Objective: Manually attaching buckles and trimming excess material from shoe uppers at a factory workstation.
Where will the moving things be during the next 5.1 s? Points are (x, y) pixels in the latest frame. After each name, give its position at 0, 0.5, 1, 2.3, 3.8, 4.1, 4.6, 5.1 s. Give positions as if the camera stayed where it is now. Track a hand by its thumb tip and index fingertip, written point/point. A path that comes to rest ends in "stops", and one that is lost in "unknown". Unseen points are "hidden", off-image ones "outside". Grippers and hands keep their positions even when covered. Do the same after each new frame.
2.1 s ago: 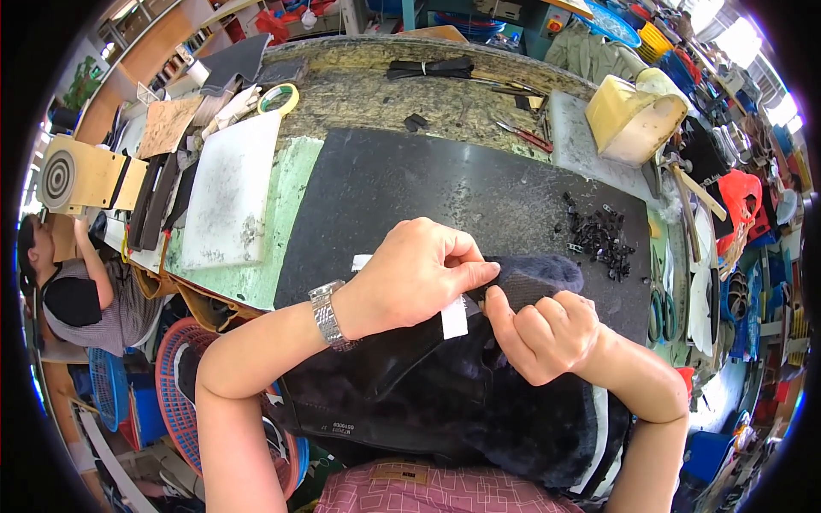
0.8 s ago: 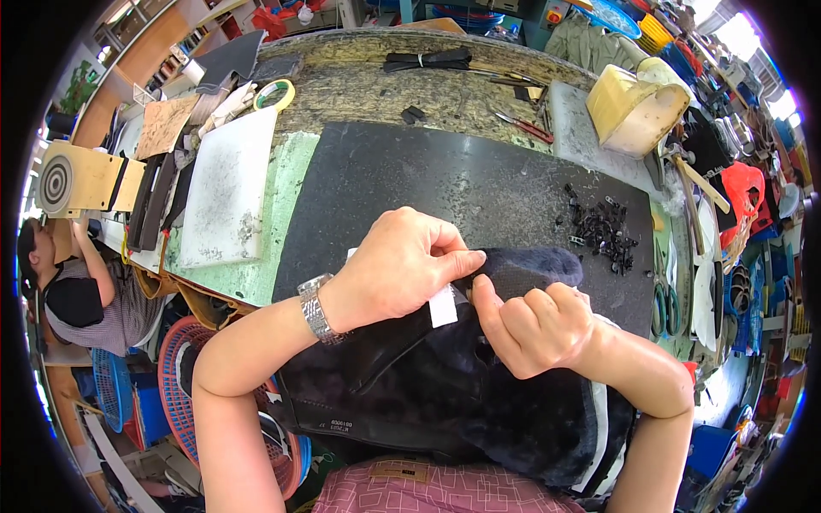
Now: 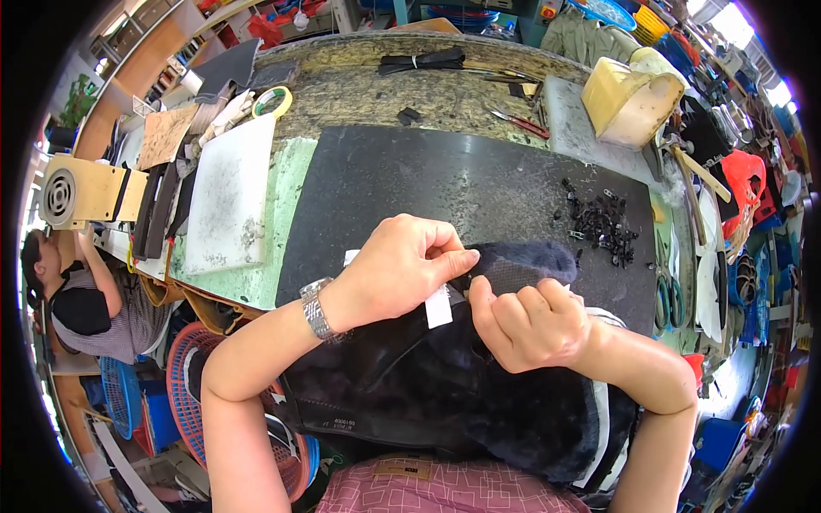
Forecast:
black fur-lined boot upper: (459, 305) (456, 308) (459, 311) (461, 310) (410, 274) (413, 277) (407, 317) (398, 321)
left hand: (472, 260)/(451, 271) (475, 272)/(453, 282) (481, 281)/(458, 288) (475, 277)/(453, 287) (376, 341)/(390, 328) (373, 356)/(382, 349) (453, 285)/(450, 219) (439, 287)/(433, 246)
right hand: (499, 308)/(490, 291) (495, 306)/(489, 295) (498, 326)/(485, 319) (493, 319)/(489, 316) (487, 274)/(482, 166) (488, 279)/(484, 168) (474, 293)/(471, 203) (470, 295)/(468, 210)

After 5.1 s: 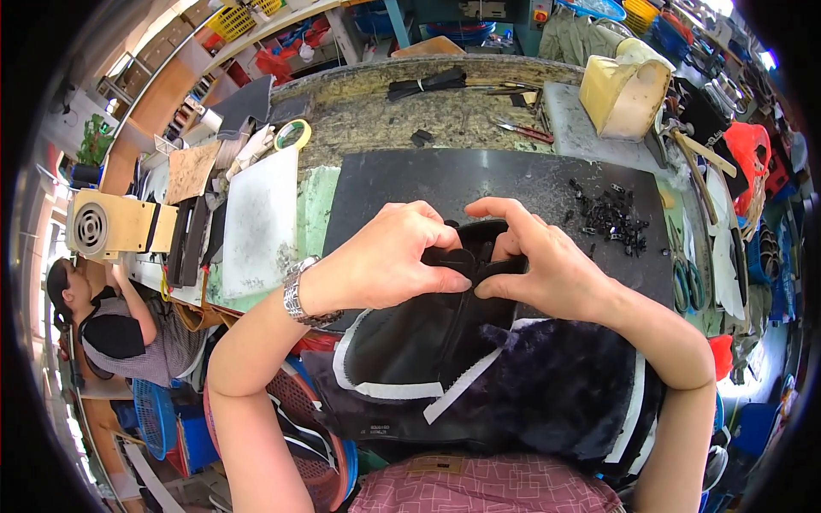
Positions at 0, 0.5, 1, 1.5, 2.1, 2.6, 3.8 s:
black fur-lined boot upper: (426, 321) (427, 316) (435, 277) (437, 243) (479, 284) stops
left hand: (460, 287)/(453, 252) (456, 289)/(457, 256) (454, 347)/(455, 344) (352, 266)/(378, 250) (454, 263)/(467, 248) (485, 260)/(482, 264) (474, 272)/(467, 282)
right hand: (489, 292)/(479, 216) (489, 286)/(481, 211) (490, 278)/(481, 194) (505, 217)/(497, 194) (498, 277)/(511, 259) (489, 300)/(501, 284) (485, 308)/(498, 311)

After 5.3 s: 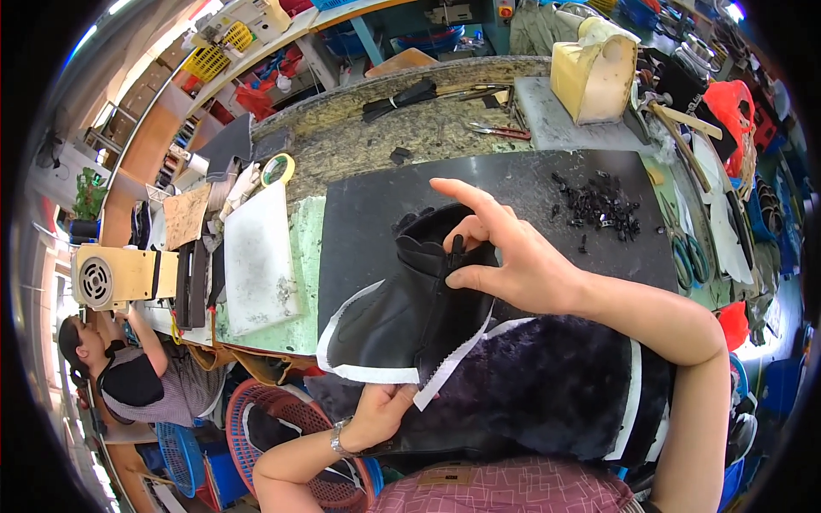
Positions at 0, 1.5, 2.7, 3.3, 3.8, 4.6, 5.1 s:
black fur-lined boot upper: (413, 305) (486, 278) (483, 271) (312, 129) (313, 153) stops
black fur-lined boot upper: (494, 389) (494, 389) (494, 389) (494, 389) (460, 384) (427, 337) (461, 315)
green-handled scissors: (685, 249) (603, 258) (570, 280) (698, 239) (683, 247) stops
left hand: (410, 387)/(427, 378) (489, 275)/(488, 264) (481, 276)/(482, 259) (289, 115)/(289, 114) (341, 443)/(369, 385) (291, 388)/(295, 374) (492, 304)/(502, 258)
right hand: (460, 280)/(441, 182) (619, 285)/(625, 238) (561, 318)/(606, 280) (694, 234)/(710, 226) (586, 397)/(556, 389) (522, 327)/(499, 315) (542, 210)/(557, 203)

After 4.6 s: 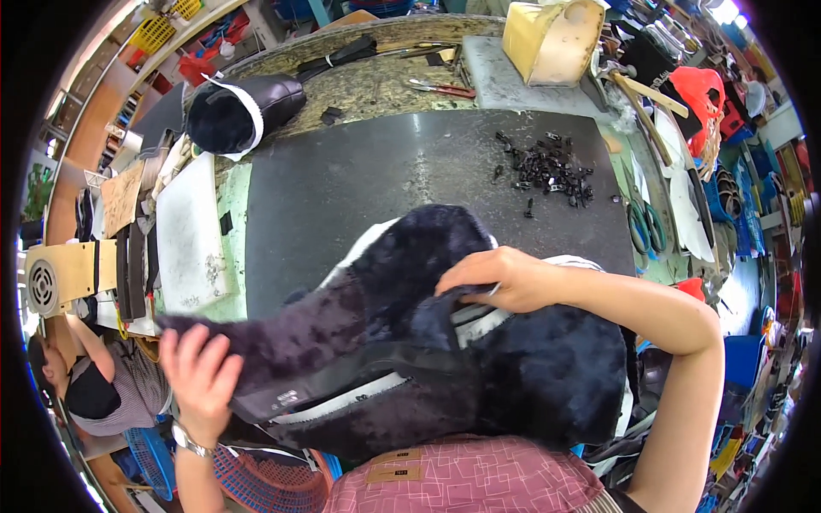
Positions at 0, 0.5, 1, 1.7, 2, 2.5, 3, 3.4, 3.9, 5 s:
black fur-lined boot upper: (359, 314) (399, 288) (396, 293) (396, 297) (396, 299) (397, 300) (398, 296) (397, 295) (393, 298) (346, 301)
small black zipper slider: hidden hidden (437, 227) (432, 231) (429, 230) (426, 241) hidden hidden hidden hidden
left hand: (227, 377)/(228, 362) (433, 274)/(442, 224) (433, 251)/(407, 246) (413, 255)/(410, 223) (420, 244)/(418, 240) (421, 239)/(418, 235) (435, 249)/(431, 240) (434, 245)/(430, 243) (437, 239)/(433, 238) (344, 244)/(356, 246)
right hand: (465, 300)/(439, 287) (488, 173)/(505, 166) (440, 220)/(435, 220) (434, 225)/(430, 224) (432, 216)/(430, 217) (427, 236)/(425, 218) (494, 300)/(487, 288) (488, 308)/(487, 294) (487, 308)/(482, 301) (393, 285)/(361, 222)

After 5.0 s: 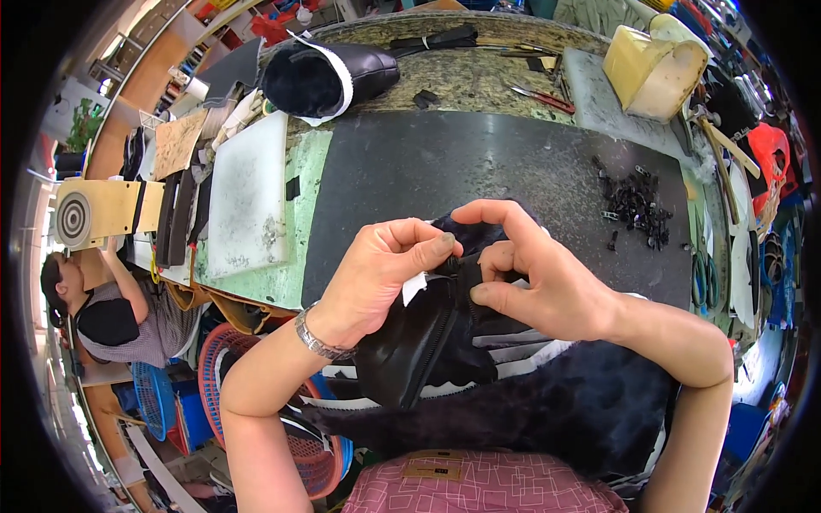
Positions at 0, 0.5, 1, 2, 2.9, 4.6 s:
black fur-lined boot upper: (434, 301) (440, 303) (441, 298) (412, 232) (418, 260) (486, 256)
left hand: (446, 241)/(454, 245) (457, 261)/(457, 273) (458, 253)/(464, 264) (411, 133)/(399, 155) (396, 316)/(394, 302) (502, 253)/(500, 263)
right hand: (488, 295)/(467, 221) (488, 292)/(473, 211) (490, 302)/(470, 273) (499, 381)/(473, 373) (489, 238)/(492, 137) (506, 283)/(518, 274)

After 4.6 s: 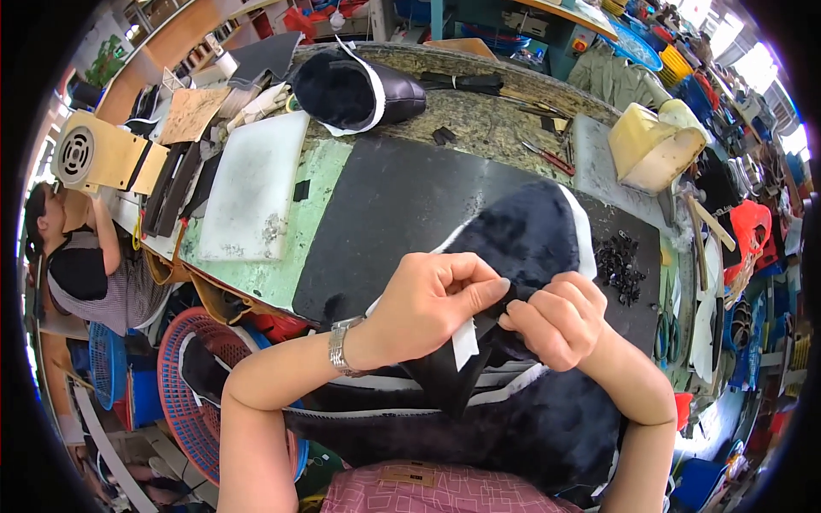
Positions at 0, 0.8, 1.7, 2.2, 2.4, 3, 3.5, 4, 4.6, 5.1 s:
black fur-lined boot upper: (488, 289) (486, 301) (485, 297) (416, 297) (418, 313) (477, 293) (472, 307) (454, 302) (458, 298) (446, 298)
green-handled scissors: (668, 327) (668, 327) (668, 327) (668, 327) (668, 327) (668, 327) (688, 329) (569, 348) (553, 344) (566, 349)
left hand: (502, 288)/(497, 296) (496, 300)/(481, 305) (482, 278)/(466, 287) (387, 362)/(398, 324) (379, 384)/(389, 347) (479, 248)/(465, 251) (503, 311)/(500, 307) (487, 311)/(488, 303) (495, 305)/(497, 296) (488, 301)/(488, 266)
right hand: (500, 314)/(514, 307) (501, 317)/(502, 322) (494, 341)/(493, 344) (511, 285)/(539, 212) (496, 293)/(518, 203) (581, 356)/(580, 328) (672, 341)/(685, 327) (568, 383)/(596, 333) (552, 380)/(591, 352) (557, 369)/(597, 358)

